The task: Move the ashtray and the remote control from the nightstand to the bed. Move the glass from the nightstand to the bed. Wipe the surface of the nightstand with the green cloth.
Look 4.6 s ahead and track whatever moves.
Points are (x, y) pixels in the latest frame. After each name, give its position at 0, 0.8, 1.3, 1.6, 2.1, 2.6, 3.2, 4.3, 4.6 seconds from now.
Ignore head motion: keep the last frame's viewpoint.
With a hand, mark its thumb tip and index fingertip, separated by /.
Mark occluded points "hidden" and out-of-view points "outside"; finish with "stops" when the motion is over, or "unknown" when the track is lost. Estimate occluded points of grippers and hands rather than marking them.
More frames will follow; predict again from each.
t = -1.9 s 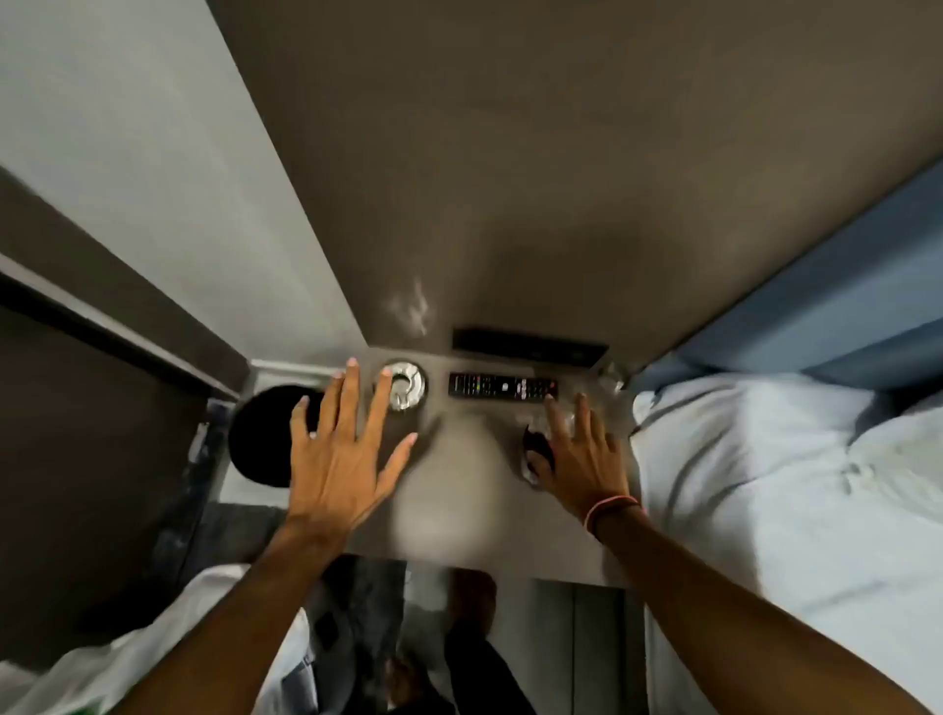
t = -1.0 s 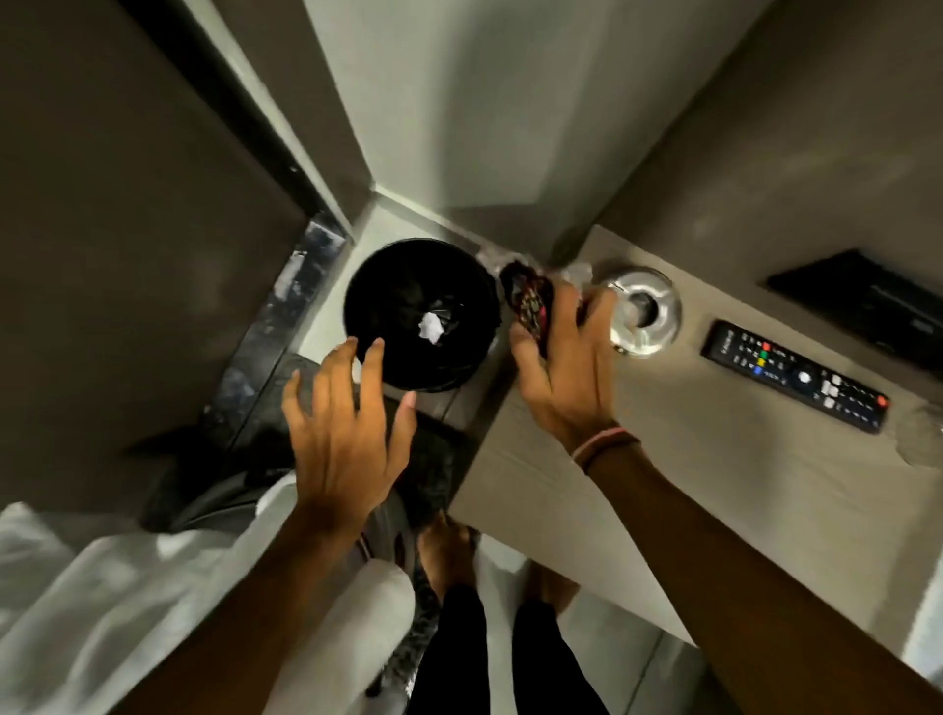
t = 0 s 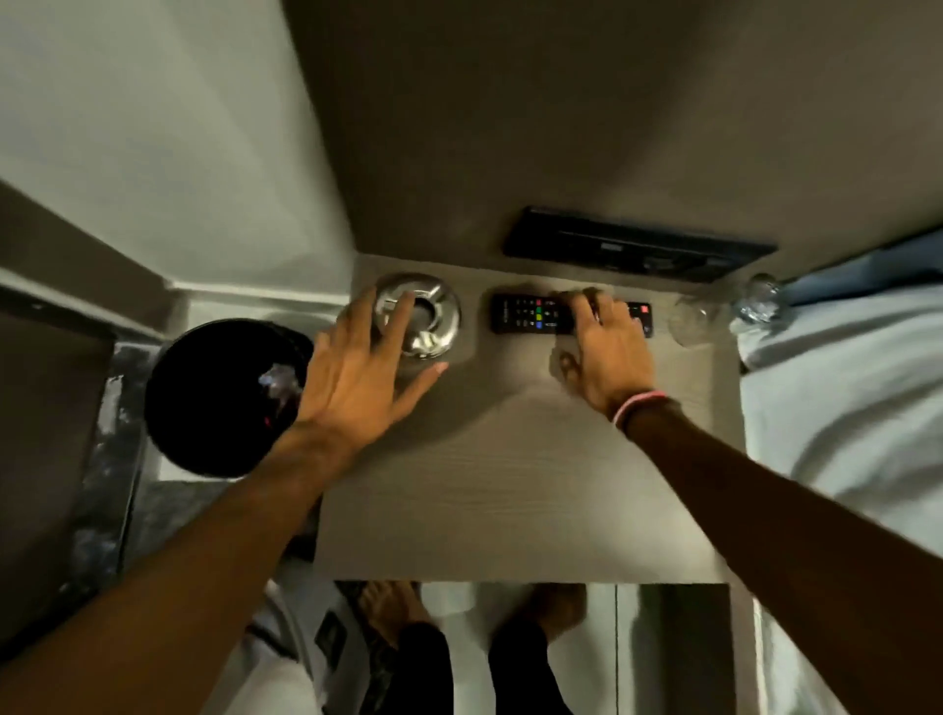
round steel ashtray: (418, 315) (611, 382) outside outside outside outside outside hidden hidden
black remote control: (572, 315) (707, 474) outside outside outside outside outside hidden hidden
clear drinking glass: (726, 311) (726, 311) (726, 311) (726, 311) (726, 311) (716, 300) outside hidden hidden
left hand: (437, 363)/(404, 294) (607, 456)/(628, 344) outside outside (937, 455)/outside (617, 393)/(604, 297) outside outside/(646, 666) unknown
right hand: (567, 358)/(576, 300) (694, 490)/(720, 492) outside outside outside (718, 308)/(747, 276) outside (903, 635)/outside outside

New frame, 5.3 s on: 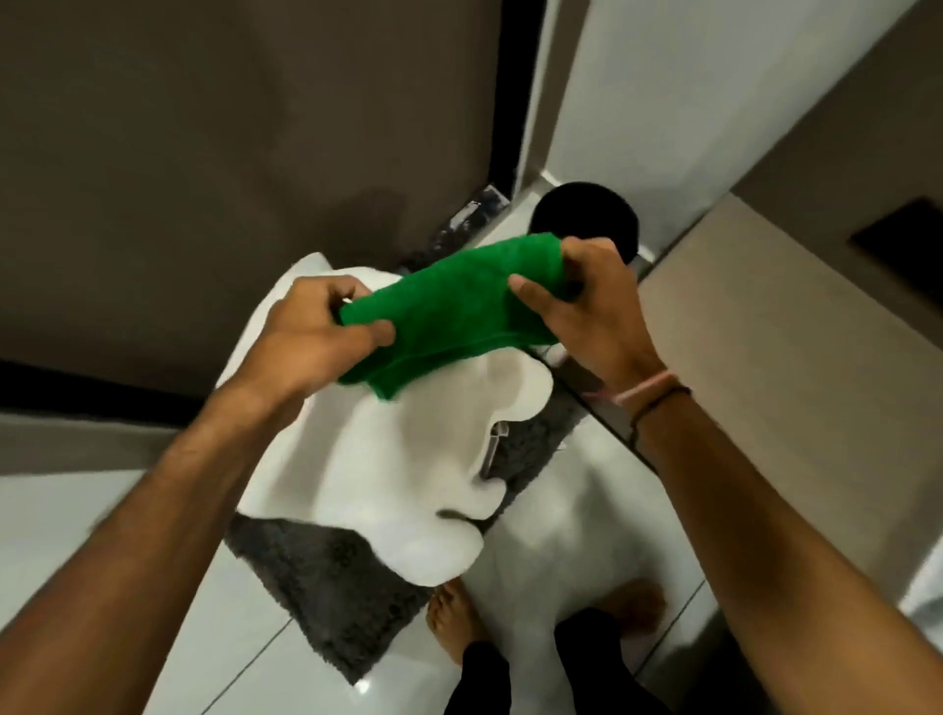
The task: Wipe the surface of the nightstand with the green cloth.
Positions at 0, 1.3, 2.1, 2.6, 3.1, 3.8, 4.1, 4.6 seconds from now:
green cloth: (454, 310) (924, 357) (743, 433) (822, 258) (695, 321) (766, 216) (778, 216) (751, 253)
left hand: (401, 336)/(384, 328) (893, 369)/(914, 339) (724, 446)/(717, 409) (768, 271)/(782, 237) (651, 335)/(660, 307) (706, 241)/(716, 207) (712, 246)/(718, 213) (690, 308)/(688, 295)
right hand: (510, 280)/(529, 276) (937, 397)/outside (744, 466)/(781, 460) (801, 282)/(829, 277) (685, 365)/(719, 348) (727, 253)/(765, 245) (742, 261)/(771, 246) (732, 277)/(738, 271)

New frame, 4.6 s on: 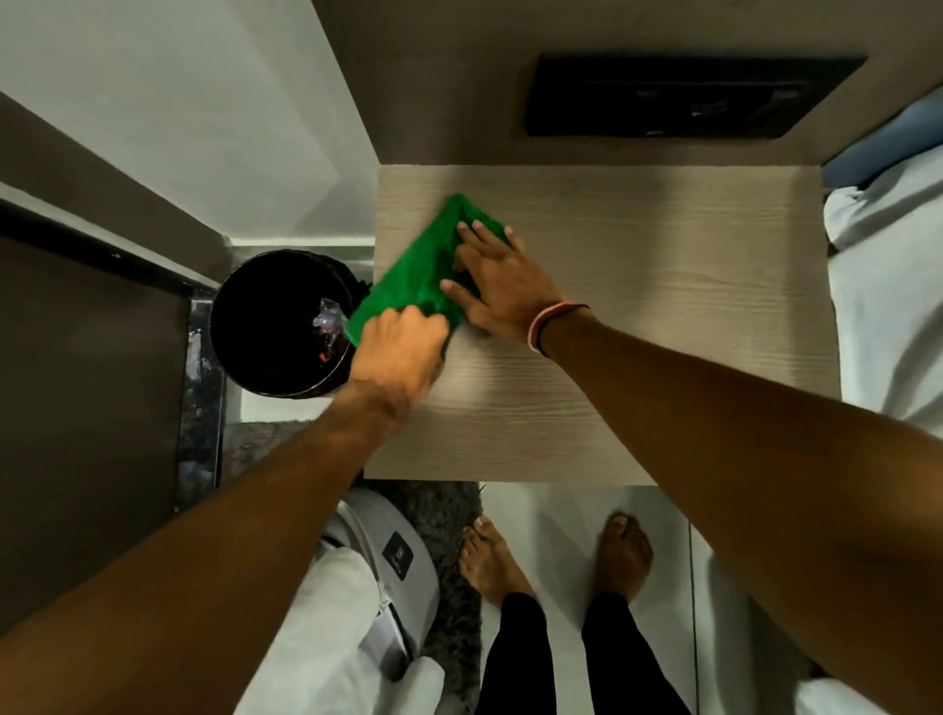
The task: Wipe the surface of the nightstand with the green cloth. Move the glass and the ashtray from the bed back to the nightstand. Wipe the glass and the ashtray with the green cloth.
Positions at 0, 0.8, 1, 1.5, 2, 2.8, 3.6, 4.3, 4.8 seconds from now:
round steel ashtray: hidden outside outside outside outside outside (801, 270) (770, 343) (780, 345)
clear drinking glass: hidden outside outside outside outside outside (610, 227) (657, 273) (633, 291)
left hand: (434, 353)/(422, 336) outside unknown
right hand: (447, 283)/(455, 256) outside unknown

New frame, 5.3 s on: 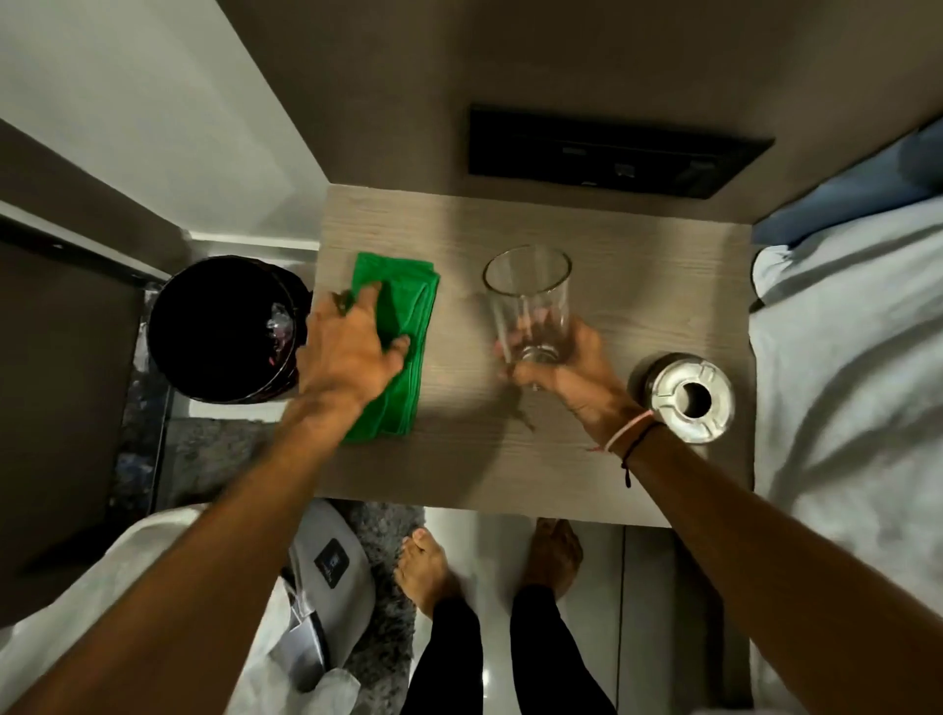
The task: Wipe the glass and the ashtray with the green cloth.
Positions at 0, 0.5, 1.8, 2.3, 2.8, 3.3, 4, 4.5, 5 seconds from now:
round steel ashtray: (688, 398) (688, 398) (688, 398) (688, 398) (688, 398) (688, 398) (632, 401) (525, 381) (492, 294)
clear drinking glass: (530, 305) (514, 310) (511, 322) (590, 287) (732, 247) (731, 221) stops
green cloth: (390, 342) (380, 261) (518, 233) (588, 358) (616, 231) (700, 236) (656, 317) (502, 395) (147, 412)
left hand: (404, 337)/(376, 289) (396, 278)/(361, 204) (443, 267)/(483, 226) (491, 402)/(546, 396) (450, 296)/(492, 262) (496, 301)/(534, 262) (459, 317)/(499, 265) (458, 316)/(493, 243) (338, 370)/(391, 324)
right hand: (506, 376)/(514, 331) (485, 337)/(485, 307) (566, 306)/(509, 282) (609, 288)/(559, 280) (764, 225)/(695, 221) (761, 252)/(700, 287) (589, 391)/(620, 367) (563, 325)/(524, 306) (515, 266)/(450, 276)

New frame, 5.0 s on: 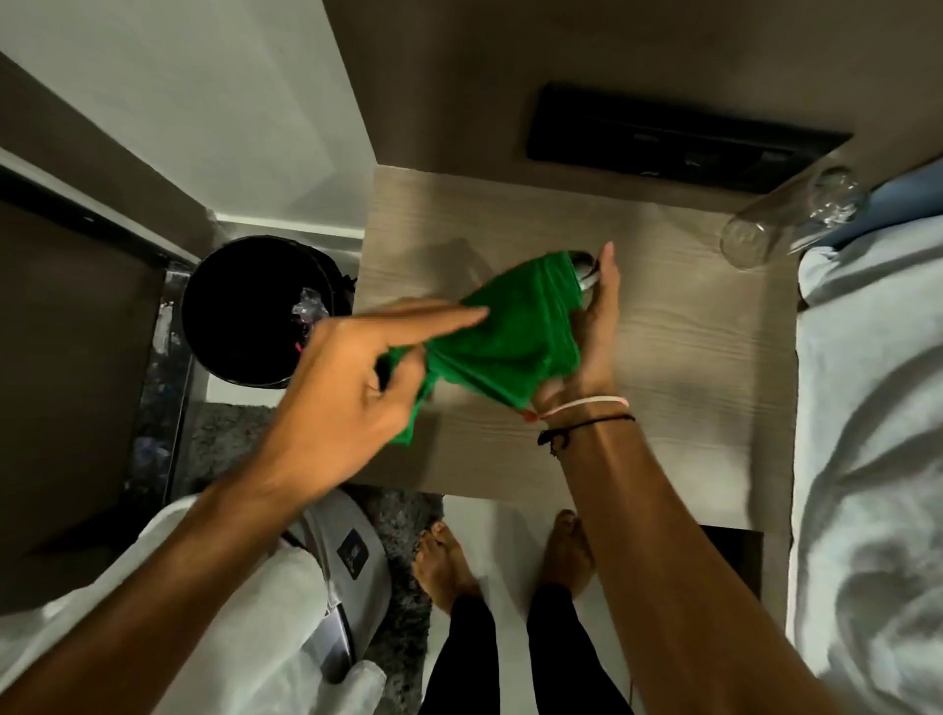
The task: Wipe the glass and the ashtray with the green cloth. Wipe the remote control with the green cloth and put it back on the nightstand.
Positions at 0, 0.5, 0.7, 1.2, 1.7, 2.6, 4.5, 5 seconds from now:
round steel ashtray: (578, 276) (498, 313) (501, 313) (478, 234) (434, 210) stops
black remote control: hidden hidden hidden hidden hidden outside hidden (638, 267)
green cloth: (501, 336) (514, 216) (514, 234) (445, 289) (395, 283) (886, 350) (675, 258) (622, 386)
left hand: (418, 349)/(481, 300) (434, 247)/(490, 175) (448, 292)/(492, 218) (376, 319)/(423, 266) (337, 330)/(368, 262) (906, 395)/(878, 329) (695, 250)/(705, 235) (606, 371)/(686, 366)
right hand: (591, 249)/(519, 258) (555, 296)/(481, 288) (562, 290)/(488, 275) (527, 213)/(466, 233) (456, 184)/(480, 213) outside/(942, 240) unknown

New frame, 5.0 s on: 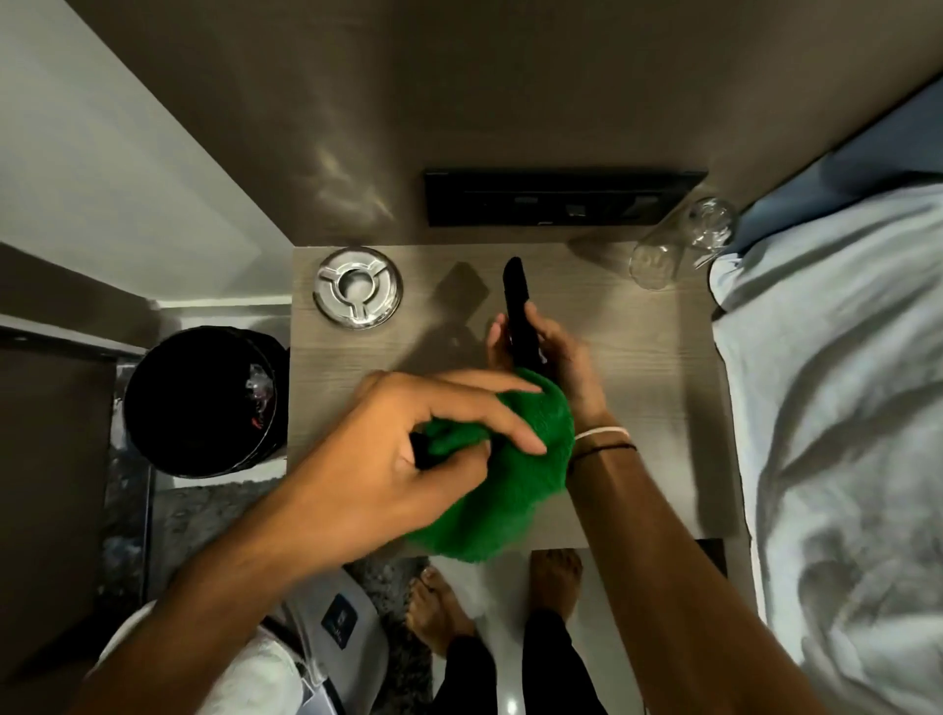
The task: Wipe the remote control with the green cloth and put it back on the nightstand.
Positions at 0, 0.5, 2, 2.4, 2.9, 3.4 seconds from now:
black remote control: (523, 332) (529, 393) (529, 291) (530, 300) (530, 300) hidden
green cloth: (494, 469) (511, 276) (386, 425) (370, 422) outside outside
left hand: (483, 453)/(543, 445) (481, 287)/(524, 272) (390, 427)/(360, 362) (355, 417)/(337, 365) outside outside
right hand: (516, 313)/(500, 318) (543, 338)/(494, 335) (547, 296)/(537, 299) (384, 383)/(370, 364) outside outside

